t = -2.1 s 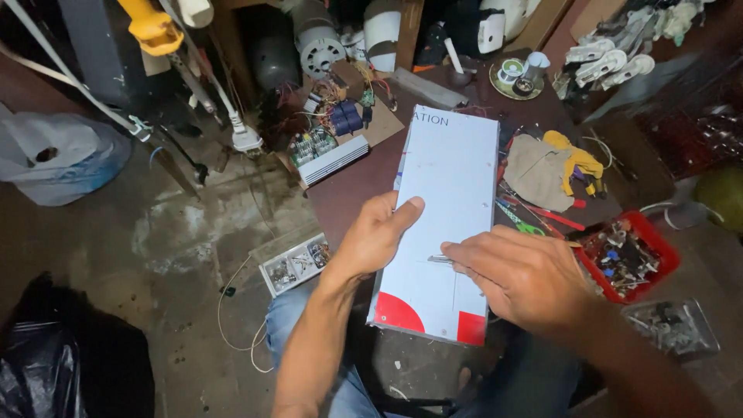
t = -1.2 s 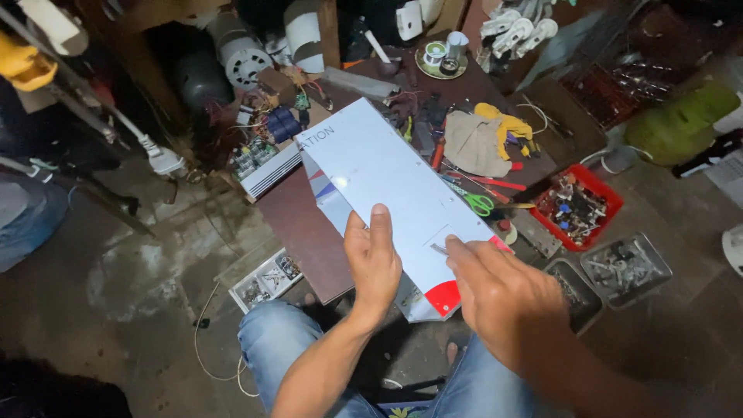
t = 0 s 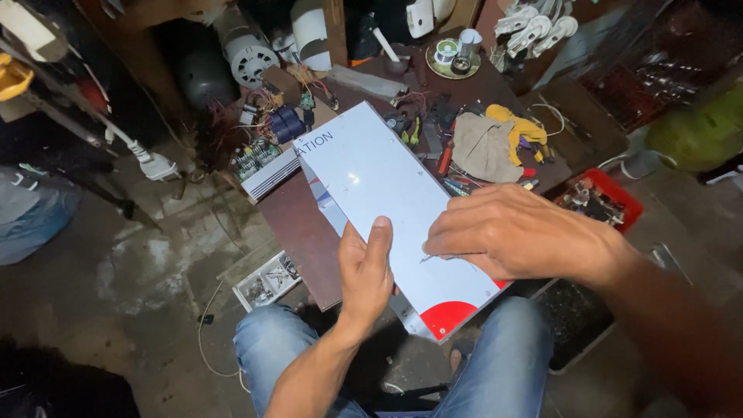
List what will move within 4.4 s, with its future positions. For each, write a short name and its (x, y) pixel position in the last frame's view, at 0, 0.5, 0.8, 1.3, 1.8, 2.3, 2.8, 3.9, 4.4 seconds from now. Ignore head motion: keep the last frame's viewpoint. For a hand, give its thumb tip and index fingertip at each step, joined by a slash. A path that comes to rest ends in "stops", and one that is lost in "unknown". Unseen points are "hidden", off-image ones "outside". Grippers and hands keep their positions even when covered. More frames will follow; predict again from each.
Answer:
left hand: (382, 221)/(392, 214) (381, 222)/(388, 206) (380, 221)/(382, 197) (380, 221)/(384, 203) (383, 221)/(386, 214) (384, 221)/(387, 218) (382, 220)/(385, 214) (385, 218)/(391, 213) (383, 221)/(385, 214)
right hand: (442, 259)/(428, 253) (447, 254)/(428, 249) (450, 255)/(426, 249) (461, 256)/(427, 255) (455, 254)/(427, 254) (450, 247)/(429, 252) (447, 253)/(425, 251) (469, 245)/(426, 253) (462, 241)/(437, 254)

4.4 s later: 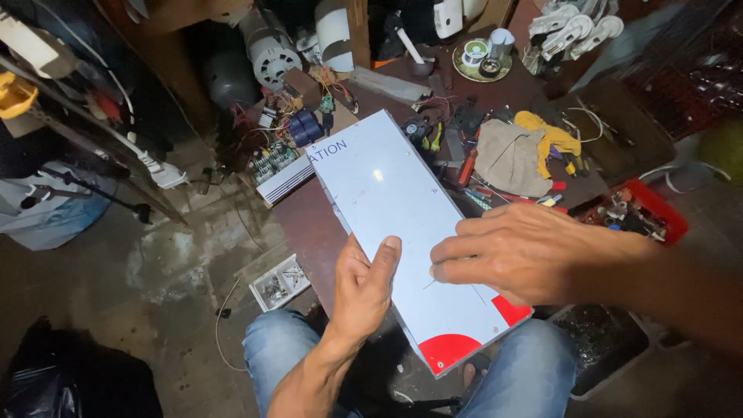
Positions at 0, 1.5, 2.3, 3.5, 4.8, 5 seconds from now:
utility knife: (437, 281) (433, 286) (441, 285) (436, 287) (431, 295) (434, 295)
left hand: (391, 240)/(394, 232) (395, 235)/(405, 276) (396, 235)/(414, 264) (395, 234)/(405, 277) (391, 235)/(381, 273) (391, 233)/(380, 270)
right hand: (475, 268)/(447, 279) (433, 395)/(440, 272) (504, 342)/(448, 274) (431, 382)/(446, 286) (428, 373)/(437, 289) (430, 373)/(441, 293)

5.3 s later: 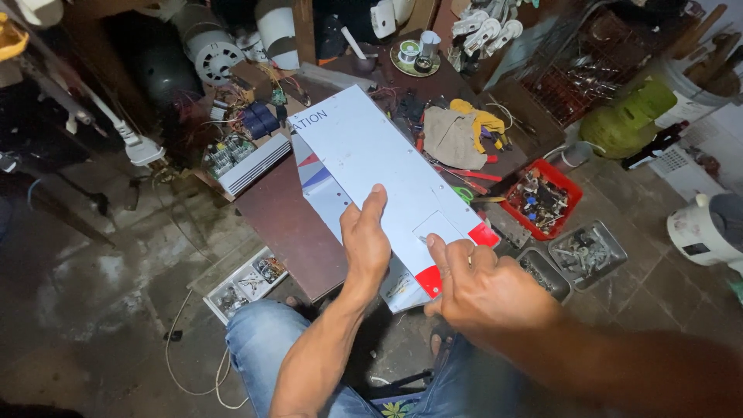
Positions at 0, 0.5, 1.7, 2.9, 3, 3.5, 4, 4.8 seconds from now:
utility knife: (425, 240) (427, 243) (434, 248) (440, 250) (441, 249) (440, 251) (443, 254) (449, 258)
left hand: (380, 190)/(379, 223) (378, 190)/(371, 226) (379, 189)/(364, 226) (382, 189)/(368, 228) (382, 189)/(370, 225) (381, 188)/(368, 225) (380, 189)/(374, 225) (380, 188)/(391, 209)
right hand: (428, 310)/(433, 232) (421, 304)/(431, 238) (424, 296)/(438, 239) (439, 292)/(469, 250) (437, 284)/(466, 251) (442, 285)/(452, 238) (448, 283)/(456, 241) (446, 281)/(462, 245)

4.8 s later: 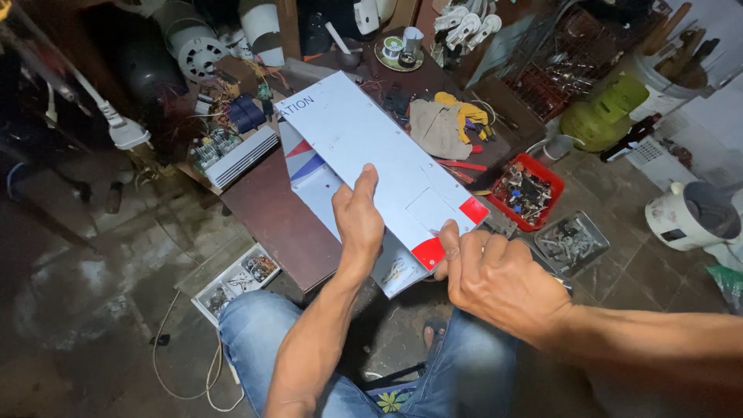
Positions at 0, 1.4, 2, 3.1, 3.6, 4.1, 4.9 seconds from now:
utility knife: (438, 233) (449, 232) (437, 211) (426, 212) (436, 220) (446, 230) (425, 203)
left hand: (369, 170)/(380, 190) (374, 169)/(381, 199) (388, 167)/(403, 182) (397, 168)/(389, 176) (397, 167)/(384, 163) (385, 169)/(394, 174) (387, 168)/(392, 163)
right hand: (436, 256)/(450, 220) (473, 259)/(464, 222) (455, 229)/(443, 211) (464, 236)/(444, 215) (474, 244)/(455, 222) (486, 255)/(460, 226) (457, 225)/(440, 209)

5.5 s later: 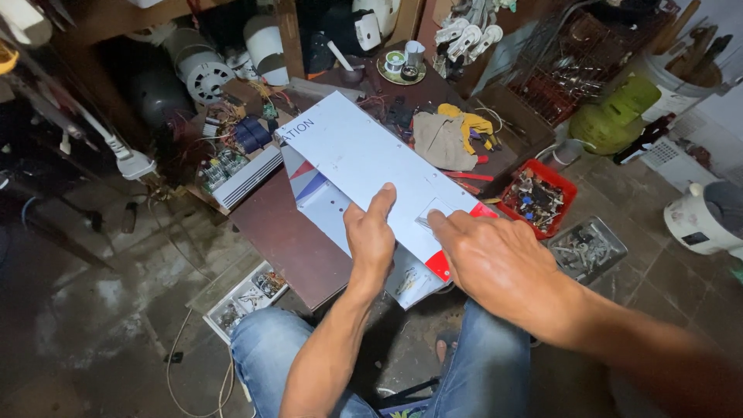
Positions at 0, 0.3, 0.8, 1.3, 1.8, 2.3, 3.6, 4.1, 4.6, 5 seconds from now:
utility knife: (425, 223) (424, 222) (429, 229) (443, 240) (455, 244) (428, 219) (430, 233) (434, 236) stops
left hand: (402, 181)/(389, 183) (405, 180)/(390, 183) (402, 178)/(376, 185) (402, 180)/(376, 182) (389, 186)/(391, 204) (390, 186)/(398, 189) (386, 185)/(381, 210) (390, 185)/(389, 207) (389, 185)/(383, 208) (388, 182)/(392, 195)
right hand: (455, 246)/(437, 225) (456, 246)/(436, 225) (472, 250)/(453, 233) (479, 262)/(468, 253) (499, 273)/(467, 241) (461, 234)/(450, 234) (470, 252)/(453, 245) (472, 259)/(455, 244) (467, 259)/(448, 223) (475, 263)/(449, 226)

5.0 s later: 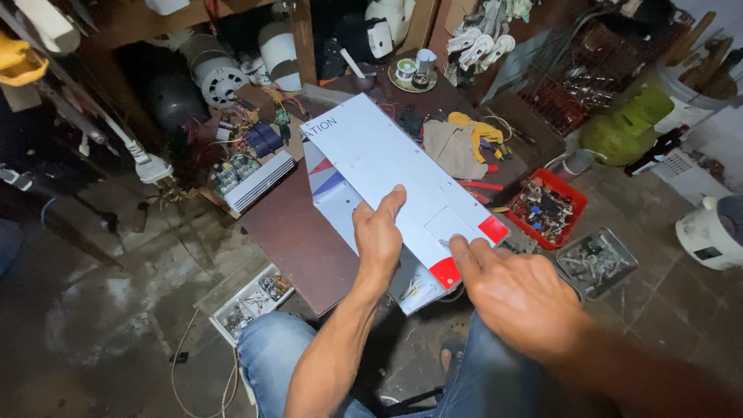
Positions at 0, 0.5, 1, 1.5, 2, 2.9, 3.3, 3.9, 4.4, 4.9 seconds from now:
right hand: (484, 274)/(458, 236) (481, 265)/(457, 228) (444, 292)/(450, 217) (456, 293)/(454, 216) (478, 262)/(465, 249) (450, 299)/(453, 221) (447, 296)/(452, 219) (442, 300)/(456, 227) (447, 292)/(459, 234) (446, 290)/(475, 255)

